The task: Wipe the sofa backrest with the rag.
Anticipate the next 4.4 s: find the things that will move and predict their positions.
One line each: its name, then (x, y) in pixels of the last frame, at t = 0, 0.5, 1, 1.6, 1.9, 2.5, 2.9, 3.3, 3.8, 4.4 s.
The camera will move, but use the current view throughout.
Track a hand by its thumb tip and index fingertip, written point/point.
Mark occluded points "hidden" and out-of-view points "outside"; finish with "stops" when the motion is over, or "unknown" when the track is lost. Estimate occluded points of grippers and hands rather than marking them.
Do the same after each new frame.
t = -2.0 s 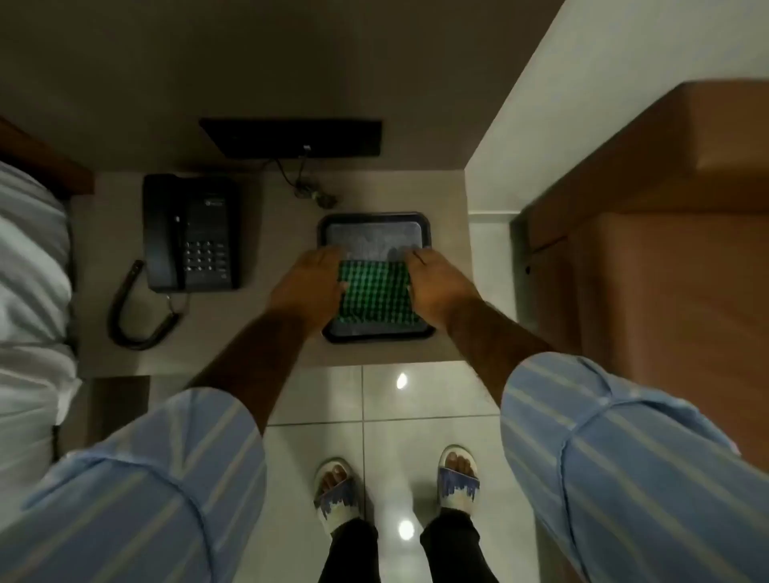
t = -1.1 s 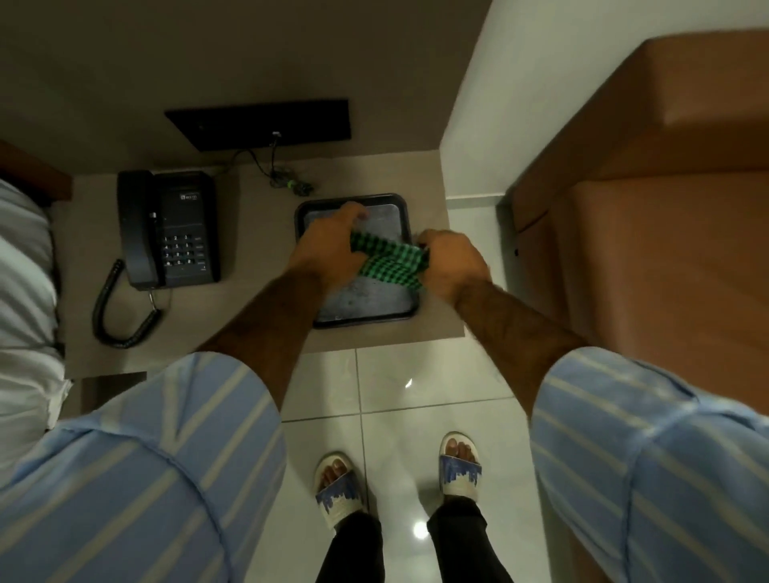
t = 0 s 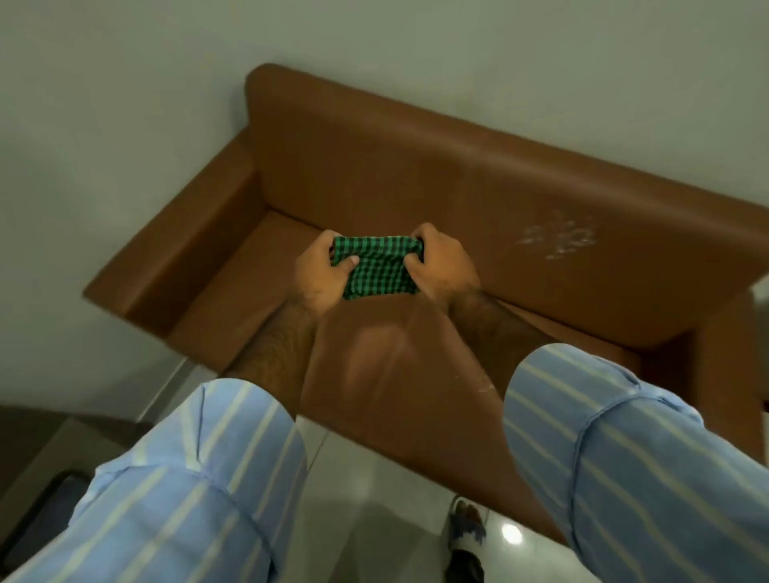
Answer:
green checkered rag: (379, 266) (571, 238) (567, 215) (564, 213) (540, 211) (551, 233) (515, 236) (523, 243) (540, 201) (506, 246)
left hand: (356, 256)/(349, 252) (553, 228)/(558, 215) (560, 199)/(558, 188) (591, 221)/(556, 199) (553, 215)/(531, 194) (567, 234)/(534, 225) (522, 233)/(494, 230) (538, 245)/(513, 229) (552, 205)/(526, 191) (515, 240)/(487, 241)
right hand: (409, 250)/(414, 241) (620, 246)/(621, 225) (640, 214)/(669, 185) (655, 211)/(674, 184) stops

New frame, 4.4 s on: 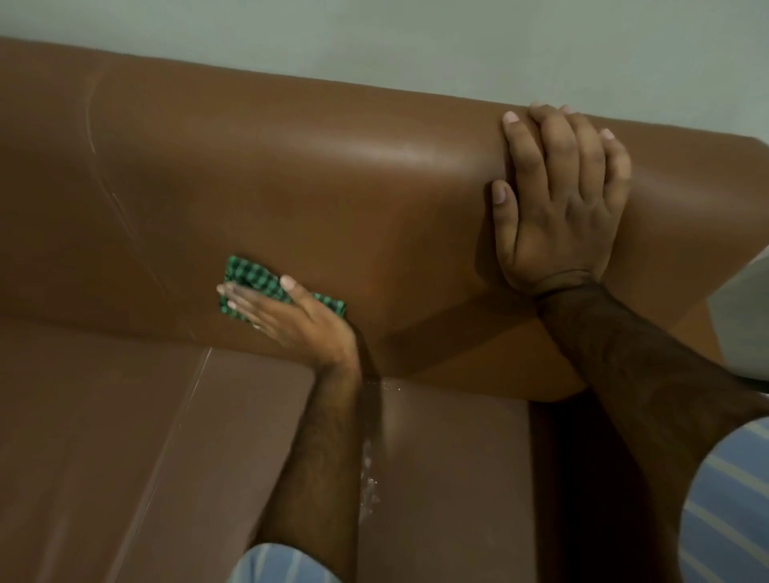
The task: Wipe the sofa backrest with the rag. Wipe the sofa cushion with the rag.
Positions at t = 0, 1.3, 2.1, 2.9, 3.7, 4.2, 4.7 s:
green checkered rag: (272, 292) (337, 432) outside (247, 451) (263, 568) (343, 406) (411, 420)
left hand: (280, 281)/(234, 290) (312, 410)/(306, 402) outside/(300, 582) (282, 461)/(244, 432) outside/(282, 557) (364, 432)/(354, 384) (412, 457)/(421, 408)
right hand: (509, 178)/(530, 112) (366, 469)/(363, 457) (436, 517)/(460, 488) (451, 515)/(469, 475) stops

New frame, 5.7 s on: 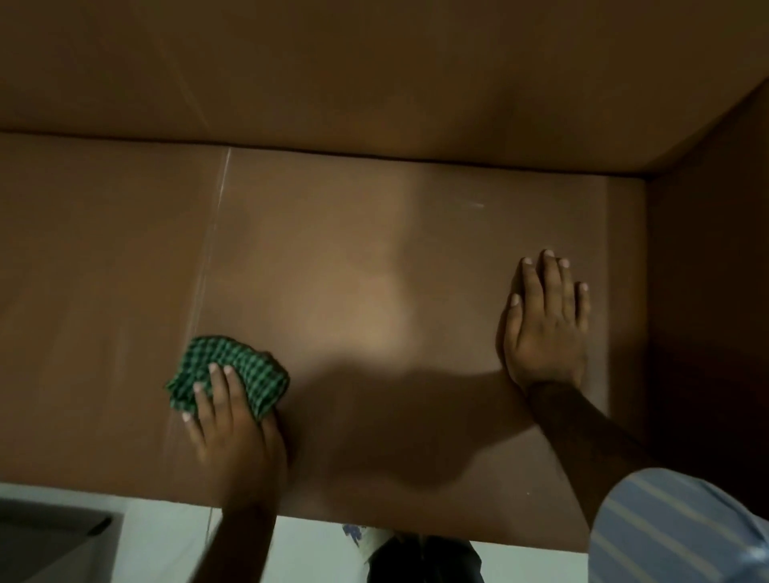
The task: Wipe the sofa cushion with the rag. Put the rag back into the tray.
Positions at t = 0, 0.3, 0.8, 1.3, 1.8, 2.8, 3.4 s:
green checkered rag: (228, 377) (412, 197) (431, 277) (401, 306) (411, 324) outside outside
left hand: (270, 417)/(235, 377) (434, 234)/(412, 186) (423, 332)/(440, 269) (436, 358)/(407, 304) (386, 297)/(389, 274) unknown
right hand: (520, 295)/(537, 257) (520, 296)/(537, 257) (520, 296)/(536, 258) (510, 298)/(536, 259) (435, 311)/(468, 277) outside outside

